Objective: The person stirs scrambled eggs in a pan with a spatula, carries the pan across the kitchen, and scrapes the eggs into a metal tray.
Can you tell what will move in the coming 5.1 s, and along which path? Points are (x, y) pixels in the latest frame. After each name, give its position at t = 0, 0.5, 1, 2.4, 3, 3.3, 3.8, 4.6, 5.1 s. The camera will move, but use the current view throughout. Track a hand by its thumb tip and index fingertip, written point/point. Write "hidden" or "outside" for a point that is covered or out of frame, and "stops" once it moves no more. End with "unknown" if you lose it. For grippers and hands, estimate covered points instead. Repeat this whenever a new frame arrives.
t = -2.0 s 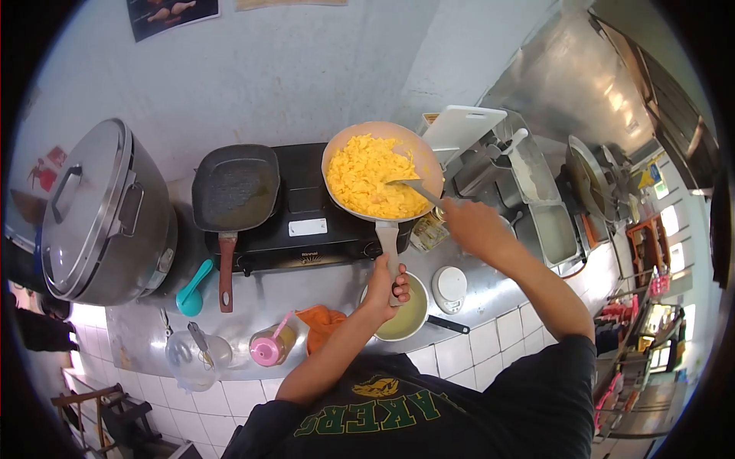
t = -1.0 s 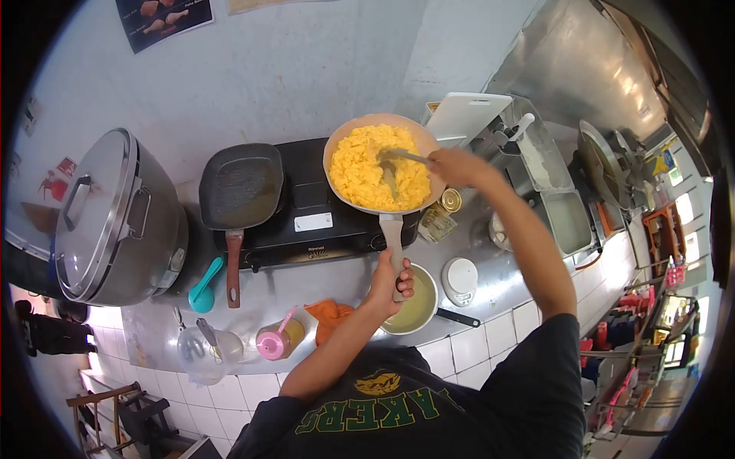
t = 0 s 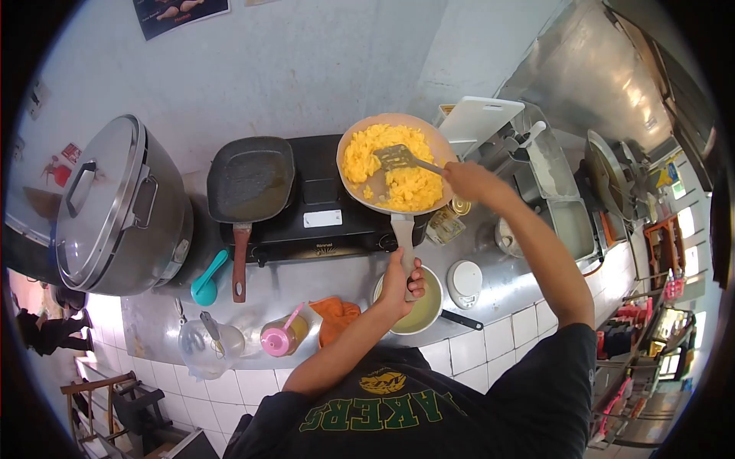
gray slotted spatula: (412, 162) (407, 173) (379, 164) (415, 167) (379, 171) (408, 148) (416, 166) (395, 154) (402, 169)
right hand: (445, 175)/(450, 175) (443, 193)/(446, 190) (408, 188)/(412, 187) (469, 193)/(456, 173) (424, 195)/(419, 184) (455, 163)/(451, 152) (470, 192)/(467, 177) (452, 162)/(442, 151) (449, 199)/(438, 179)

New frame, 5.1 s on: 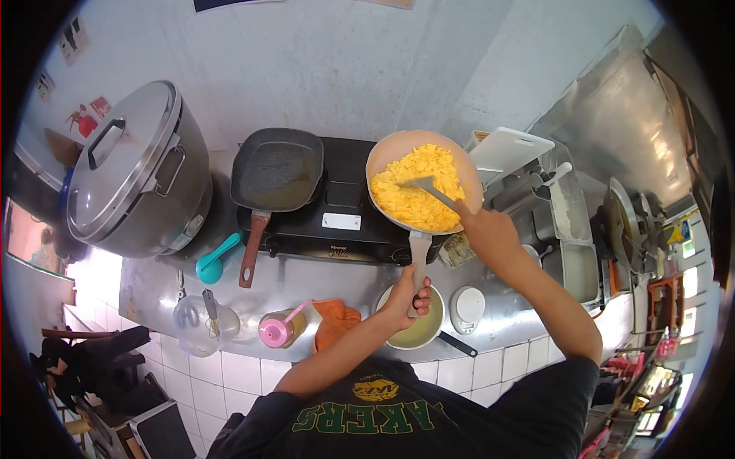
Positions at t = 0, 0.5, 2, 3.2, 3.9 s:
gray slotted spatula: (431, 188) (439, 172) (488, 201) (476, 185) (476, 214)
right hand: (470, 225)/(463, 203) (474, 186)/(471, 181) (523, 214)/(520, 206) (520, 195)/(523, 194) (509, 223)/(510, 218)

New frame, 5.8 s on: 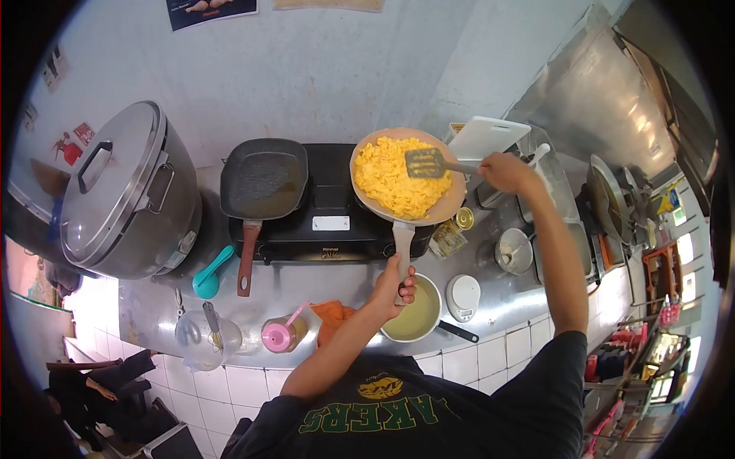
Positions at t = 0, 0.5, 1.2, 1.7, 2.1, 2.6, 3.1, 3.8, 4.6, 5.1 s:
gray slotted spatula: (444, 165) (450, 172) (438, 164) (423, 154) (456, 172) (436, 167) (461, 195) (445, 199) (424, 175) (428, 195)
right hand: (479, 174)/(484, 177) (488, 202)/(487, 189) (454, 198)/(457, 188) (452, 184)/(451, 174) (486, 195)/(486, 186) (480, 193)/(478, 184) (485, 213)/(484, 217) (483, 250)/(476, 219) (456, 203)/(450, 187) (460, 226)/(453, 205)

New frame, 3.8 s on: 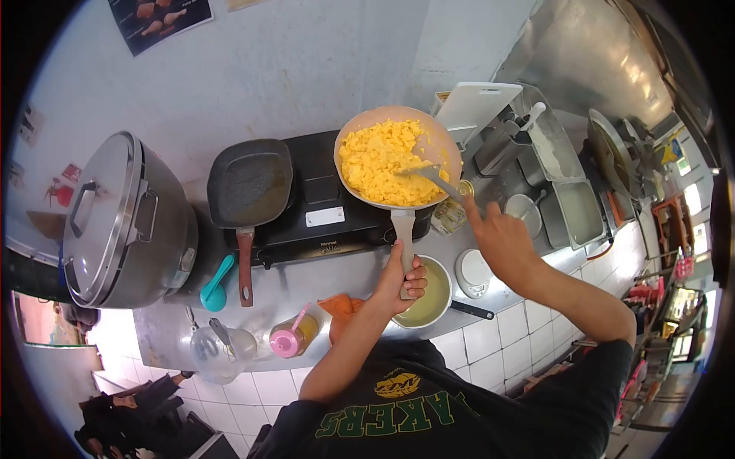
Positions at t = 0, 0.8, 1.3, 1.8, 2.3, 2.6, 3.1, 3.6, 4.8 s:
gray slotted spatula: (435, 178) (412, 153) (418, 175) (381, 184) (441, 143) (397, 167) (405, 181) (399, 132) (402, 170)
right hand: (485, 229)/(473, 197) (451, 179)/(443, 163) (458, 204)/(447, 182) (438, 196)/(436, 185) (480, 152)/(479, 148) (439, 206)/(430, 184) (442, 207)/(438, 194) (439, 155)/(437, 144) (447, 189)/(435, 173)

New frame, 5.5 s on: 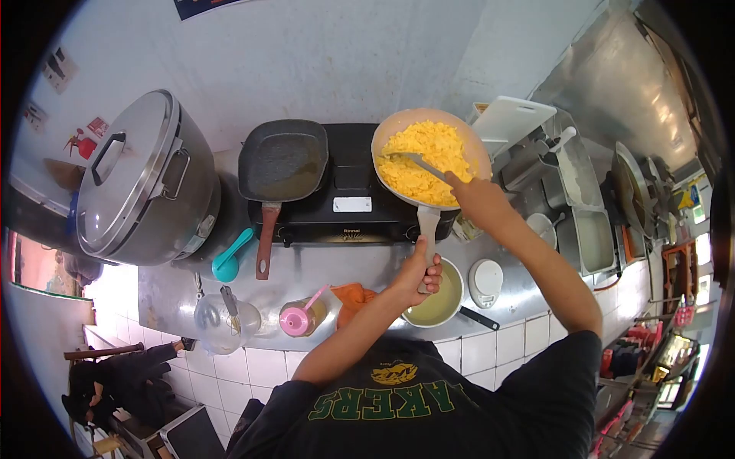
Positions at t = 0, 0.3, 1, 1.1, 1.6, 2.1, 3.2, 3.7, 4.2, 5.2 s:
gray slotted spatula: (419, 162) (449, 134) (435, 143) (445, 141) (457, 163) (452, 165) (461, 155) (465, 190) (484, 157) (457, 174)
right hand: (458, 193)/(454, 178) (489, 165)/(485, 153) (474, 173)/(468, 155) (487, 162)/(481, 150) (489, 189)/(483, 172) (487, 197)/(482, 180) (488, 174)/(487, 167) (513, 227)/(499, 200) (530, 170)/(529, 166) (496, 195)/(494, 183)

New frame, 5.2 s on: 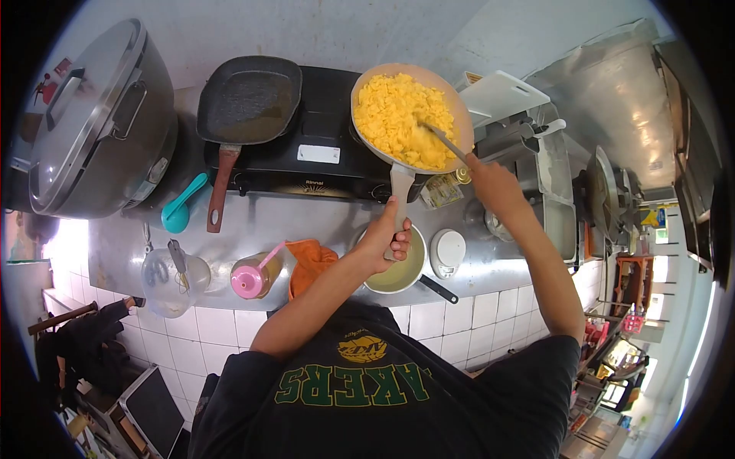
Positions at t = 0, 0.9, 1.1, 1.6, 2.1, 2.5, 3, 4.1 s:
gray slotted spatula: (442, 138) (463, 123) (483, 145) (470, 111) (443, 150) (424, 145) (455, 104) (442, 100)
right hand: (481, 168)/(481, 156) (505, 140)/(500, 132) (519, 150)/(517, 142) (509, 145)/(507, 135) (494, 176)/(492, 165) (467, 177)/(467, 171) (489, 146)/(491, 141) (470, 138)/(475, 129)

